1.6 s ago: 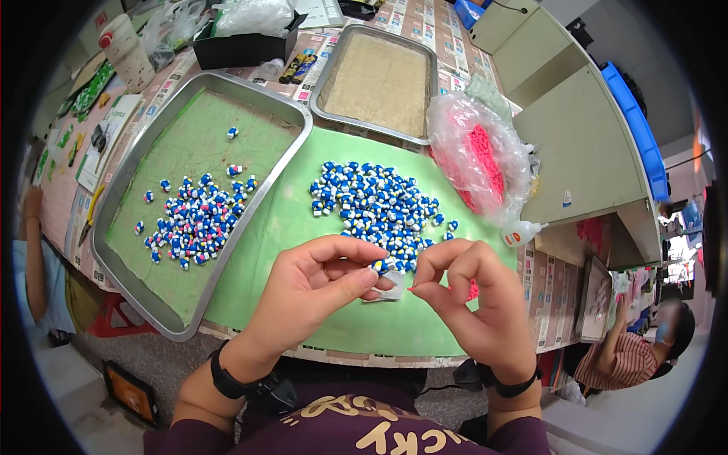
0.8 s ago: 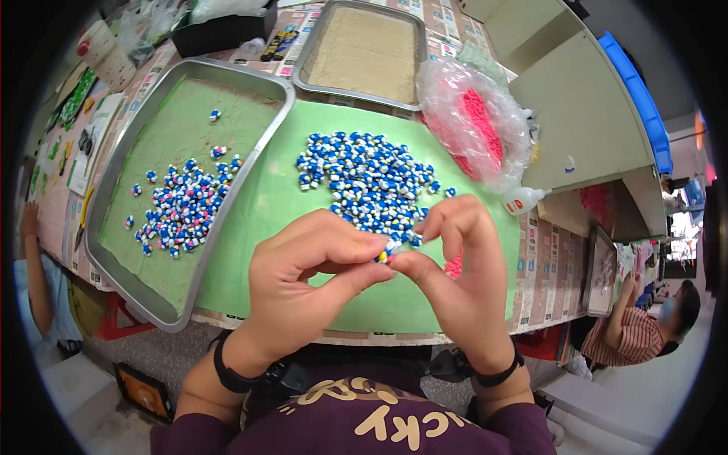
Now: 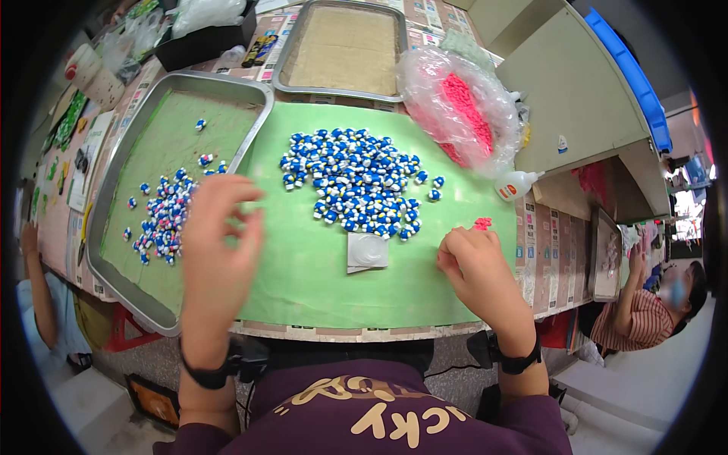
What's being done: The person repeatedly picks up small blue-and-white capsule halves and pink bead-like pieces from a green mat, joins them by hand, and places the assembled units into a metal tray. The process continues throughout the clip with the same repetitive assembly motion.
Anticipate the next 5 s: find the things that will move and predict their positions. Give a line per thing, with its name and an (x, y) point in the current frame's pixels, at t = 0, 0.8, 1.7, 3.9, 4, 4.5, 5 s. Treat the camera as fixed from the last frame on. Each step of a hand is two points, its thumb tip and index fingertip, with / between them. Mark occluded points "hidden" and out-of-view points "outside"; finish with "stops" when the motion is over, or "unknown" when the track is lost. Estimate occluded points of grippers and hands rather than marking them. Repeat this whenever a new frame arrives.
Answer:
small blue-and-white toy figure: (289, 182) (277, 217) hidden (366, 216) (368, 214) (150, 212) hidden
left hand: (248, 215)/(251, 196) (281, 225)/(290, 204) (346, 266)/(361, 247) (359, 240)/(352, 208) (367, 243)/(359, 215) (157, 222)/(146, 211) (298, 218)/(299, 201)
right hand: (451, 259)/(451, 260) (444, 253)/(443, 249) (432, 255)/(434, 254) (379, 222)/(416, 218) (375, 223)/(421, 213) (458, 249)/(465, 246) (444, 266)/(443, 267)

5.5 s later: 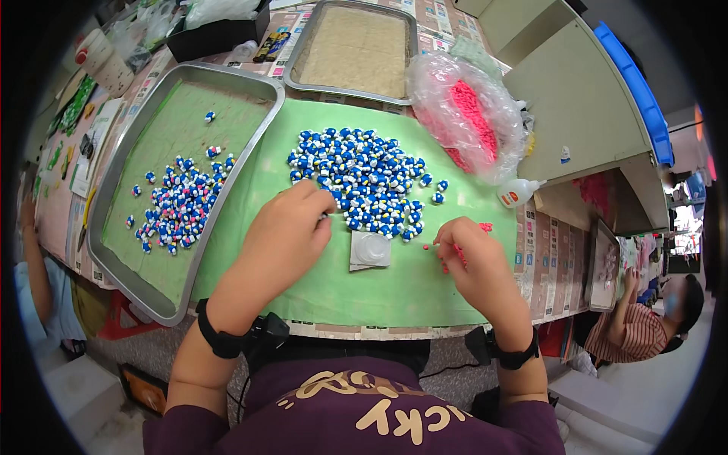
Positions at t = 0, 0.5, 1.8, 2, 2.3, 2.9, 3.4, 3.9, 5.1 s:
small blue-and-white toy figure: hidden (322, 228) (320, 230) (327, 225) (354, 222) (371, 223) (250, 191) hidden hidden
left hand: (324, 221)/(327, 212) (327, 240)/(340, 218) (318, 245)/(331, 215) (320, 242)/(330, 213) (346, 242)/(348, 205) (366, 249)/(365, 222) (245, 208)/(240, 199) (201, 185)/(195, 163) (378, 264)/(391, 257)
right hand: (445, 251)/(448, 246) (437, 249)/(436, 246) (411, 248)/(411, 250) (412, 249)/(409, 250) (400, 255)/(426, 260) (381, 235)/(416, 251) (463, 225)/(484, 224) (447, 237)/(449, 238) (395, 274)/(413, 283)

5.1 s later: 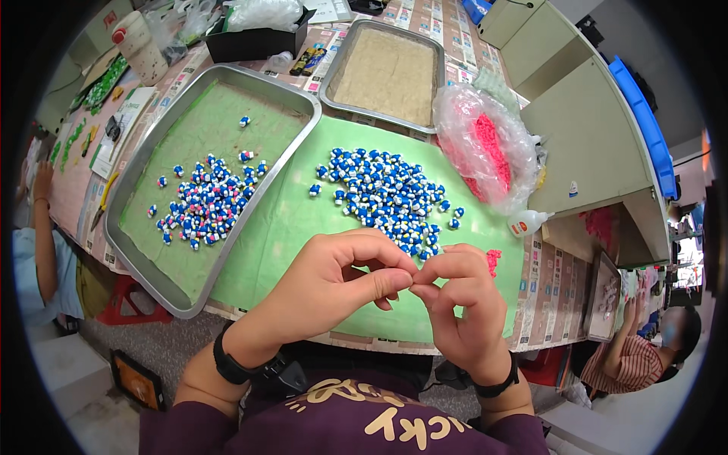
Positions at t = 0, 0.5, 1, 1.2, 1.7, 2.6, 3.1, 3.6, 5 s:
small blue-and-white toy figure: hidden hidden hidden (354, 229) (362, 231) (398, 247) (183, 193) hidden hidden
tiny pink bead piece: (411, 287) (414, 274) (415, 258) (408, 264) (410, 260) hidden hidden hidden hidden
left hand: (402, 279)/(413, 273) (401, 277)/(405, 270) (387, 258)/(398, 243) (350, 243)/(360, 217) (356, 246)/(358, 218) (386, 272)/(390, 252) (188, 201)/(185, 190) (297, 191)/(294, 179) (415, 324)/(421, 313)
right hand: (415, 288)/(433, 297) (418, 280)/(445, 286) (426, 259)/(445, 261) (427, 262)/(429, 259) (426, 262)/(434, 262) (403, 260)/(439, 267) (473, 270)/(483, 268) (463, 281)/(463, 283) (453, 361)/(448, 361)

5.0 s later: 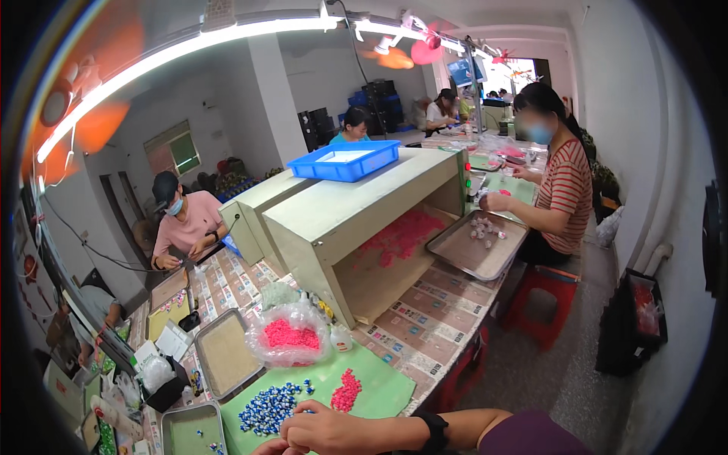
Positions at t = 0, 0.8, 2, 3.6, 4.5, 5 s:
small blue-and-white toy figure: hidden hidden hidden (260, 439) (261, 428) (268, 427)
tiny pink bead piece: hidden hidden hidden (299, 429) (257, 429) (262, 429)
left hand: (292, 448)/(296, 442) (283, 452)/(288, 453) (267, 445)/(271, 441) (256, 442)/(253, 431) (262, 438)/(249, 430) (269, 437)/(256, 429)
right hand: (302, 447)/(305, 449) outside (266, 444)/(270, 441) (304, 419)/(295, 420) (265, 426)/(258, 420) (269, 427)/(263, 420)

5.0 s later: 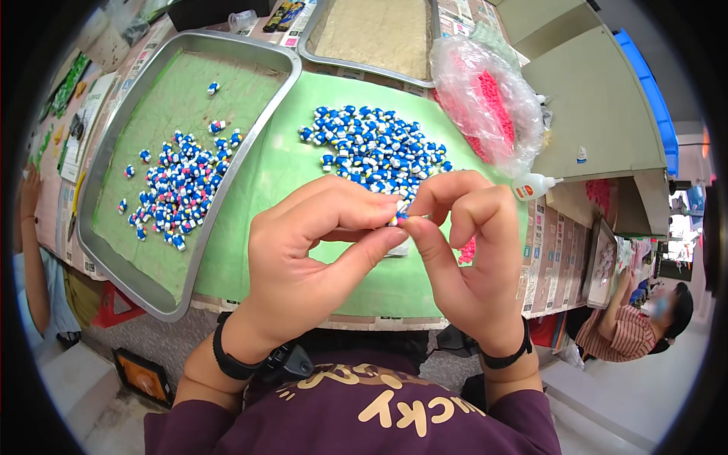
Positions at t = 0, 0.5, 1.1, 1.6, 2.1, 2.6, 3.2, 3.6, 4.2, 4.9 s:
small blue-and-white toy figure: (399, 215) (156, 191) hidden hidden hidden hidden hidden hidden hidden hidden
small blue-and-white toy figure: (328, 163) (328, 163) (324, 161) hidden hidden hidden (349, 200) (387, 206) (393, 215) hidden
tiny pink bead piece: hidden hidden hidden hidden (420, 266) (420, 237) (410, 235) (402, 223) hidden hidden
left hand: (387, 238)/(391, 214) (156, 200)/(149, 188) (323, 171)/(323, 154) (366, 199)/(373, 185) (414, 259)/(414, 259) (376, 215)/(391, 195) (346, 215)/(351, 183) (380, 231)/(373, 194) (383, 235)/(383, 219) (278, 156)/(280, 134)
right hand: (408, 223)/(443, 227) (482, 238)/(488, 236) (459, 259)/(458, 260) (457, 262)/(470, 268) (424, 267)/(450, 282) (433, 241)/(447, 244) (428, 236)/(435, 237) (411, 229)/(455, 238) (402, 227)/(440, 230) (467, 239)/(467, 238)

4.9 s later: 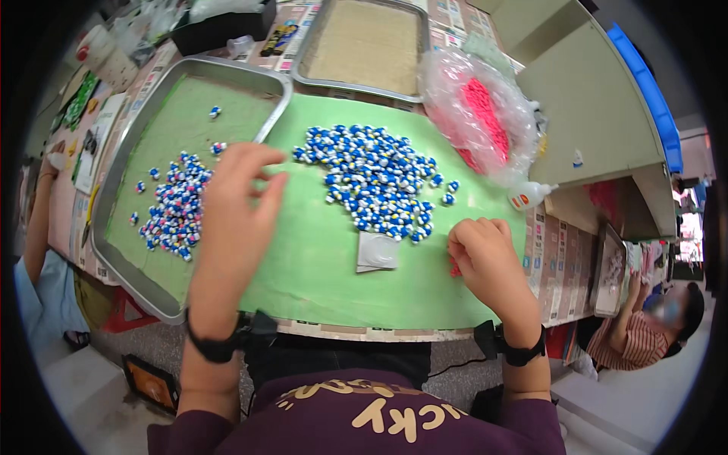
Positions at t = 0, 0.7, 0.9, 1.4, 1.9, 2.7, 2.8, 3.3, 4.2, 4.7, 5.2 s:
small blue-and-white toy figure: (299, 154) (302, 190) hidden hidden hidden (344, 224) (346, 226) (371, 225) (180, 189) hidden hidden
tiny pink bead piece: hidden hidden hidden (404, 262) (410, 265) (397, 250) (400, 249) (380, 237) hidden hidden hidden
left hand: (274, 176)/(275, 156) (306, 194)/(311, 180) (352, 237)/(365, 228) (391, 266)/(400, 261) (394, 267)/(394, 266) (331, 240)/(338, 208) (336, 241)/(340, 209) (364, 251)/(355, 215) (184, 192)/(174, 180) (335, 204)/(332, 190) (366, 247)/(382, 237)
right hand: (463, 252)/(461, 251) (466, 254)/(461, 251) (456, 254)/(463, 250) (409, 264)/(431, 276) (417, 270)/(444, 279) (419, 252)/(420, 253) (416, 252)/(427, 255) (386, 239)/(419, 256) (466, 251)/(468, 248) (456, 248)/(456, 246) (435, 265)/(457, 278)

